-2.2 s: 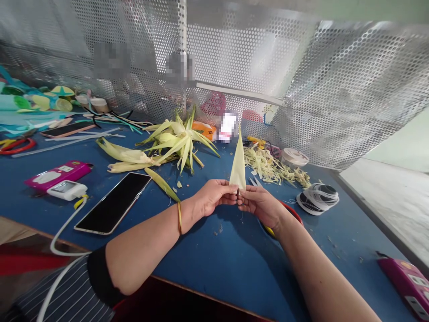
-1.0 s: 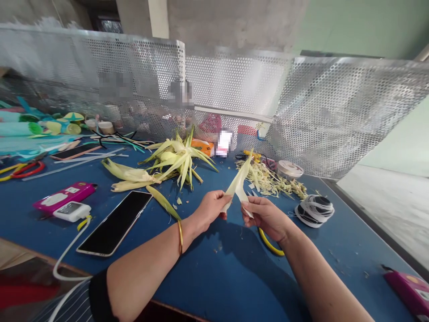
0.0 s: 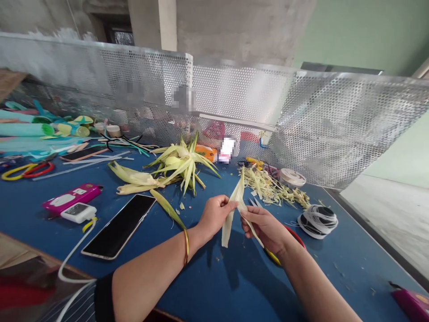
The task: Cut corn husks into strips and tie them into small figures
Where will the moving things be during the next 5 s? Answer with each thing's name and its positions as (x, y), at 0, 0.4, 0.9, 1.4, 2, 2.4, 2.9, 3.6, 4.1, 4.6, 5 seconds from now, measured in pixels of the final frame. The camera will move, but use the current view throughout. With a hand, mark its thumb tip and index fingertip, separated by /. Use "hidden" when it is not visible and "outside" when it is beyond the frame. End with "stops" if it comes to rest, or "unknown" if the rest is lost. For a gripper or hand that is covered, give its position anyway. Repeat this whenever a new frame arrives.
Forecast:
pale corn husk piece: (237, 202) (239, 212) (237, 219) (221, 222) (216, 219) (218, 222) (218, 217) (223, 214) (220, 204) (253, 185) (227, 222)
pale corn husk strip: hidden hidden hidden hidden (337, 241) (236, 232) (210, 227) (217, 208) (187, 216) (241, 185) (224, 226)
left hand: (238, 200)/(230, 210) (242, 203)/(233, 215) (238, 201)/(232, 212) (232, 197)/(230, 206) (224, 194)/(224, 204) (227, 192)/(231, 204) (233, 197)/(231, 202) (222, 190)/(232, 188) (226, 191)/(229, 198) (199, 177)/(204, 180) (201, 170)/(204, 168)
right hand: (239, 210)/(243, 217) (240, 204)/(241, 211) (237, 210)/(241, 216) (255, 202)/(261, 213) (322, 200)/(322, 215) (242, 201)/(248, 212) (224, 216)/(225, 221) (234, 206)/(236, 219) (225, 213)/(230, 226) (258, 198)/(259, 210) (236, 221)/(239, 224)

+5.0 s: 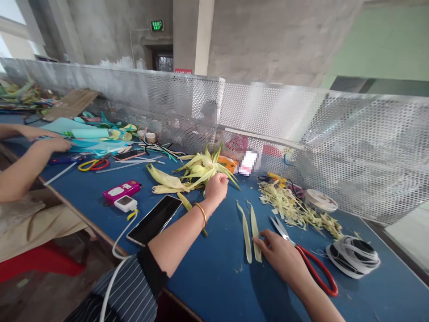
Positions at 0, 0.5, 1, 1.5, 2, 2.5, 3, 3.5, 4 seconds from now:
pale corn husk strip: (255, 234) (271, 227) stops
leafy corn husk bundle: (206, 166) (208, 165) (235, 173) (256, 203) (237, 196) (241, 195) (235, 203) (233, 200) (242, 203)
left hand: (225, 180)/(227, 178) (216, 166)/(212, 164) (237, 170)/(234, 176) (253, 195)/(246, 201) (231, 190)/(227, 196) (243, 194)/(242, 203) (238, 200)/(233, 203) (237, 196)/(230, 201) (242, 200)/(237, 208)
right hand: (256, 236)/(258, 239) (258, 235)/(260, 240) (264, 227)/(263, 225) (260, 213)/(253, 200) (253, 188)/(250, 191) (251, 186)/(248, 196) (243, 225)/(233, 219) (299, 260)/(296, 249) (241, 210)/(237, 202)

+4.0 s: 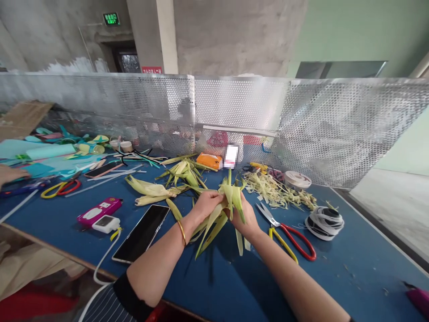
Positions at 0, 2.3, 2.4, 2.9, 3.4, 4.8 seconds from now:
leafy corn husk bundle: (227, 199) (220, 195) (219, 196) (222, 194) (216, 202) hidden
scissors with red and yellow handles: (283, 230) (283, 230) (283, 230) (283, 230) (283, 230) (254, 219)
left hand: (227, 196)/(224, 204) (223, 200)/(220, 187) (222, 199)/(220, 187) (222, 195)/(221, 190) (223, 199)/(219, 201) unknown
right hand: (228, 205)/(223, 198) (228, 190)/(229, 191) (227, 191)/(227, 191) (229, 193)/(225, 192) (231, 214)/(220, 208) (254, 213)/(246, 223)

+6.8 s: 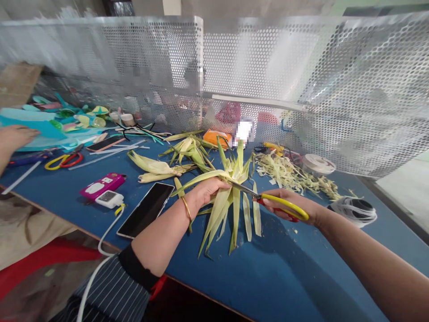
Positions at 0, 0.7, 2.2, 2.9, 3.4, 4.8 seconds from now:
leafy corn husk bundle: (229, 183) (230, 183) (229, 185) (227, 181) (205, 148) (189, 155)
scissors with red and yellow handles: (267, 199) (268, 201) (266, 204) (309, 223) (307, 221) (302, 208)
left hand: (231, 187)/(233, 186) (233, 188)/(232, 188) (234, 193)/(233, 193) (233, 182)/(222, 183) (209, 143)/(204, 146) (253, 180)/(253, 184)
right hand: (261, 202)/(260, 208) (261, 204)/(260, 208) (257, 208)/(254, 204) (307, 222)/(310, 216) (307, 220)/(307, 215) (296, 214)/(294, 195)

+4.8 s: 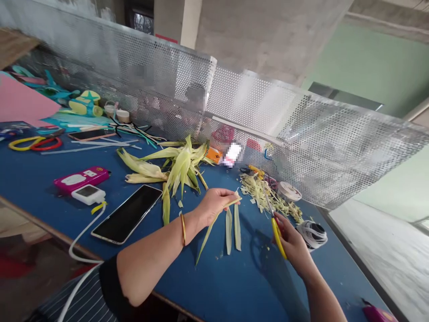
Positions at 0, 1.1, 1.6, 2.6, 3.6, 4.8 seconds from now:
scissors with red and yellow handles: (276, 227) (271, 242) (270, 241) (274, 233) (279, 244) (279, 244)
tapered yellow-green husk leaf: (213, 222) (212, 227) (213, 225) (214, 215) (232, 227) (227, 223)
left hand: (240, 196)/(240, 200) (241, 202)/(243, 206) (242, 201)/(240, 201) (228, 194)/(227, 191) (239, 200)/(239, 203) (238, 194)/(234, 203)
right hand: (270, 232)/(271, 216) (259, 246)/(254, 228) (259, 244)/(250, 226) (271, 232)/(271, 225) (239, 199)/(240, 202) (235, 204)/(237, 209)

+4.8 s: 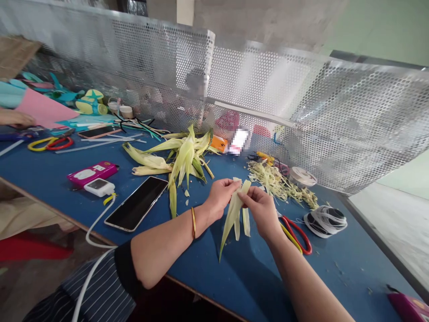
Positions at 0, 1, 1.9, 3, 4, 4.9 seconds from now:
tapered yellow-green husk leaf: (233, 210) (235, 202) (243, 195) (228, 193) (237, 208) (240, 194)
narrow yellow-green husk strip: hidden hidden hidden hidden (240, 207) (242, 196)
left hand: (244, 181)/(239, 190) (243, 181)/(239, 189) (247, 182)/(241, 194) (234, 178)/(230, 188) (256, 199)/(250, 200) (241, 185)/(248, 192)

